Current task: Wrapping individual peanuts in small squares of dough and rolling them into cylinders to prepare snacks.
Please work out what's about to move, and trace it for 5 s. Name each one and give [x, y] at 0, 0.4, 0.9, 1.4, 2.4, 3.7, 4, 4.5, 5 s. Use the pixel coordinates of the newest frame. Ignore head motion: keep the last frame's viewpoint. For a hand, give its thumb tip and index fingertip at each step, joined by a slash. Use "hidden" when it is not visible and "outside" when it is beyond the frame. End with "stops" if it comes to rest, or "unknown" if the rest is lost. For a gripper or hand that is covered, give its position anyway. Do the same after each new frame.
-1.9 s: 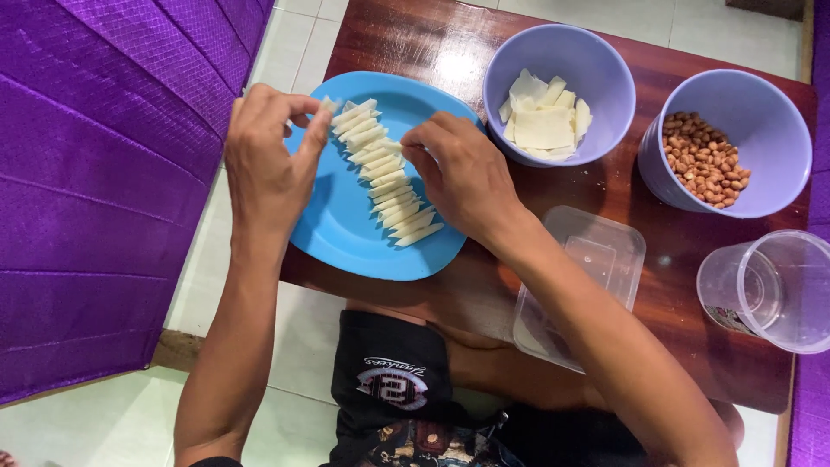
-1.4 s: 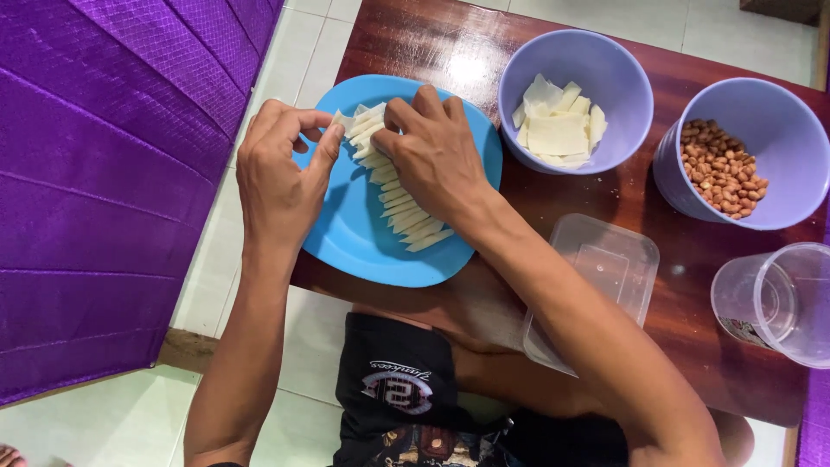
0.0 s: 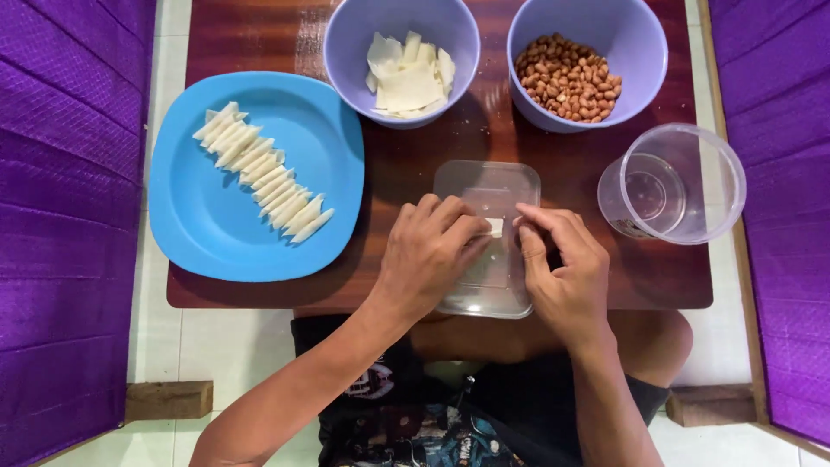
left hand: [491, 234]/[480, 228] [491, 254]/[488, 236] [478, 253]/[479, 236] [477, 254]/[477, 251] [489, 247]/[486, 247] [487, 245]/[486, 243] [489, 242]/[488, 240] [487, 234]/[488, 236] [486, 234]/[485, 234]
right hand: [522, 226]/[513, 208] [501, 249]/[499, 232] [502, 245]/[496, 234] [493, 233]/[490, 226] [502, 253]/[498, 249] [499, 248]/[497, 244] [500, 238]/[498, 239] [497, 233]/[500, 233] [497, 234]/[495, 224]

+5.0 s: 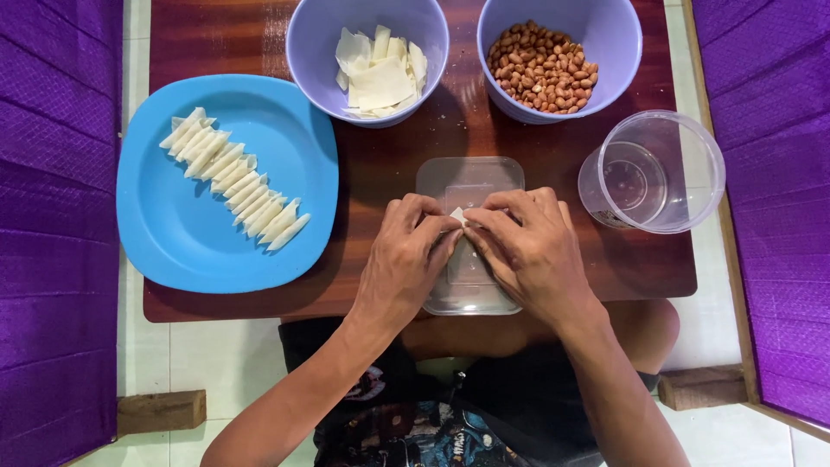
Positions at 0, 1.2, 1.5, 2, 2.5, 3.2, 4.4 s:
dough square rolled around a peanut: [459, 217] [449, 217] [461, 206] [460, 210] [445, 201] [445, 220] [462, 223]
left hand: [457, 229]/[457, 229] [433, 212]/[437, 196] [456, 222]/[452, 204] [461, 226]/[450, 215] [449, 216]/[444, 199] [465, 235]/[449, 202] [454, 234]/[452, 216]
right hand: [469, 228]/[466, 218] [466, 214]/[463, 213] [468, 216]/[460, 212] [467, 221]/[454, 217] [477, 217]/[460, 199] [468, 233]/[448, 225] [460, 234]/[452, 230]

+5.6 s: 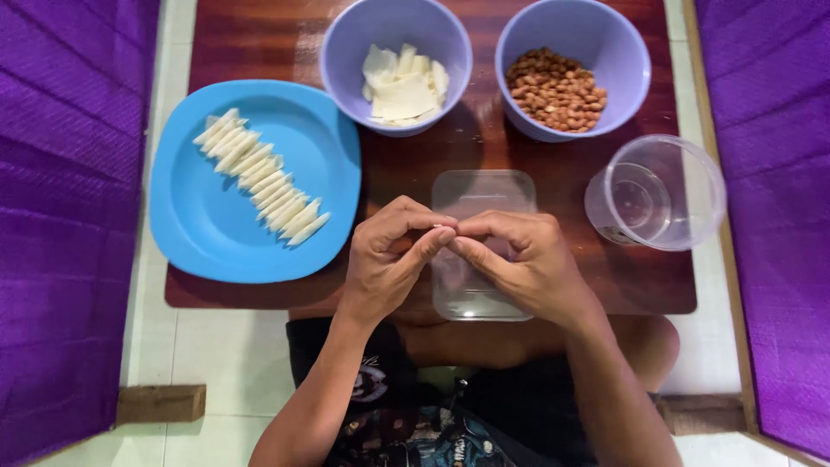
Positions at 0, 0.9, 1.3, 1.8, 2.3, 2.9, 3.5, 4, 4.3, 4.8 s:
dough square rolled around a peanut: hidden [235, 166] [237, 162] [238, 159] [243, 161] [240, 165] [242, 163] [248, 165] stops
left hand: [455, 234]/[459, 222] [227, 184]/[216, 165] [226, 175]/[219, 162] [227, 174]/[220, 161] [231, 176]/[222, 165] [229, 173]/[223, 165] [225, 172]/[217, 160] [269, 163]/[267, 158] [377, 137]/[376, 132] [420, 124]/[424, 133]
right hand: [456, 243]/[446, 241] [254, 159]/[246, 158] [248, 154]/[245, 156] [255, 149]/[242, 144] [256, 162]/[243, 151] [238, 144]/[247, 149] [254, 150]/[250, 150] [307, 144]/[295, 143] [440, 168]/[439, 160] [439, 183]/[436, 188]

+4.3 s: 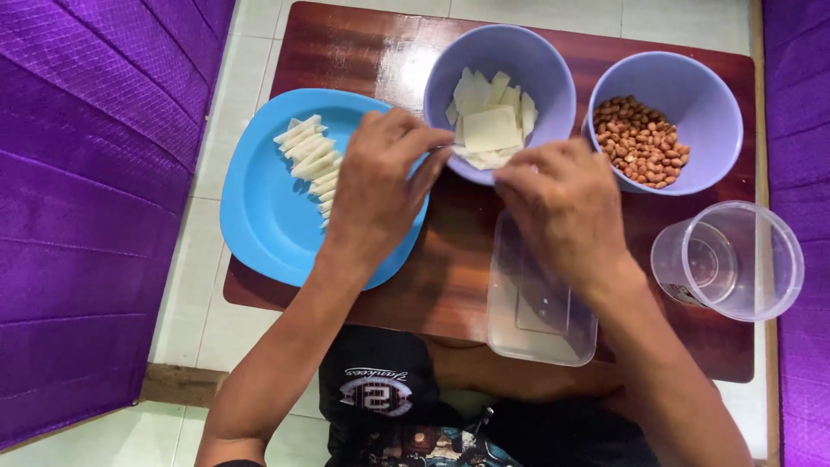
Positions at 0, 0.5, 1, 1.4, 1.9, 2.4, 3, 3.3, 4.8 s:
thin white dough square: [490, 130] [490, 130] [494, 139] [487, 149] [478, 106] [537, 194] [537, 207] [536, 215] [535, 229]
left hand: [453, 149]/[453, 143] [487, 140]/[490, 150] [472, 145]/[482, 157] [493, 138]/[484, 150] [502, 103]/[497, 113] [569, 221]/[568, 170] [568, 217]/[567, 196] [560, 208]/[567, 209] [556, 214]/[577, 181]
right hand: [502, 184]/[501, 177] [500, 199]/[495, 203] [502, 202]/[496, 201] [507, 193]/[502, 189] [531, 181]/[528, 146] [594, 202]/[619, 164] [591, 213]/[617, 167] [574, 218]/[584, 188] [592, 237]/[612, 212]

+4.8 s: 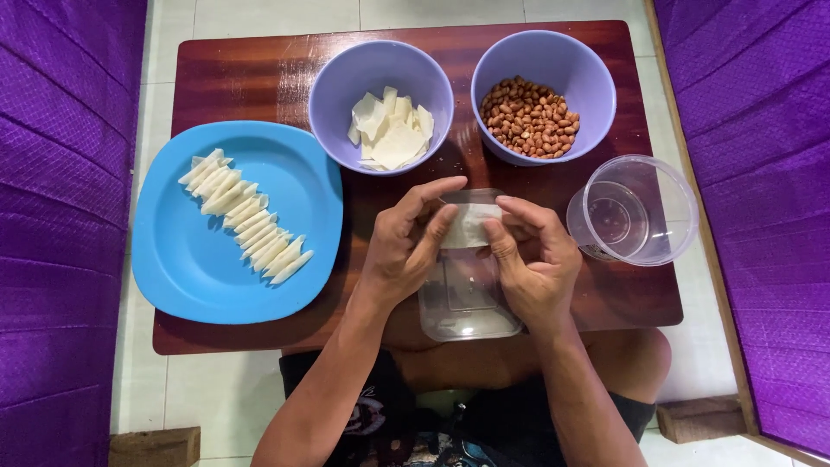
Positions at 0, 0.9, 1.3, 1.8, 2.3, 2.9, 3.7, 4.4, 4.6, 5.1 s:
left hand: [451, 210]/[463, 176] [461, 218]/[482, 189] [481, 217]/[468, 250] [479, 215]/[470, 251] [484, 215]/[472, 245] [470, 212]/[461, 226] [466, 212]/[464, 233] [471, 216]/[473, 227] [466, 213]/[470, 224] [471, 218]/[472, 225]
right hand: [491, 225]/[503, 198] [498, 222]/[508, 194] [500, 222]/[508, 192] [496, 211]/[481, 212] [499, 211]/[481, 217] [491, 217]/[481, 221] [481, 218]/[480, 218] [489, 219]/[484, 226] stops

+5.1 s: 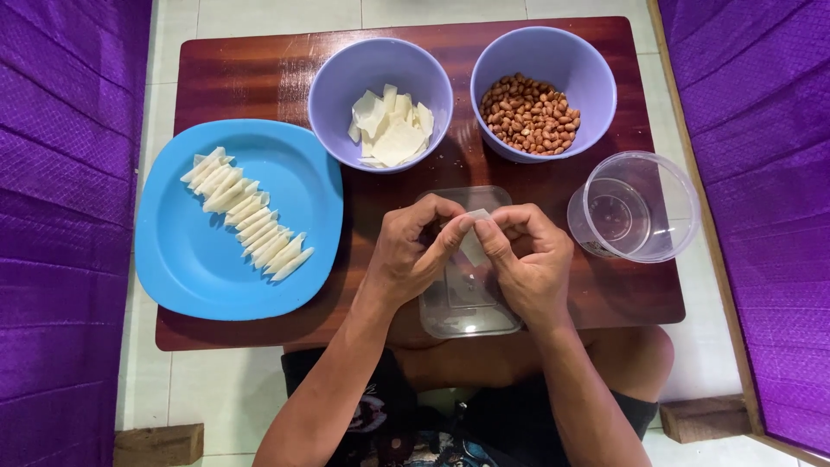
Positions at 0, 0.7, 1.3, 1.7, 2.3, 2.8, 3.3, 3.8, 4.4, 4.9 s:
left hand: [468, 218]/[469, 225] [469, 221]/[471, 231] [471, 222]/[472, 231] [472, 220]/[474, 231] [475, 225]/[476, 234] [467, 221]/[469, 230] [471, 221]/[465, 221] [443, 196]/[446, 220] [448, 271]/[446, 247] [452, 271]/[451, 253]
right hand: [480, 222]/[486, 225] [481, 225]/[487, 229] [478, 225]/[484, 227] [479, 226]/[483, 231] [478, 225]/[480, 236] [473, 226]/[478, 228] [476, 223]/[475, 218] [492, 208]/[492, 200] [473, 259]/[470, 250] [479, 257]/[477, 251]

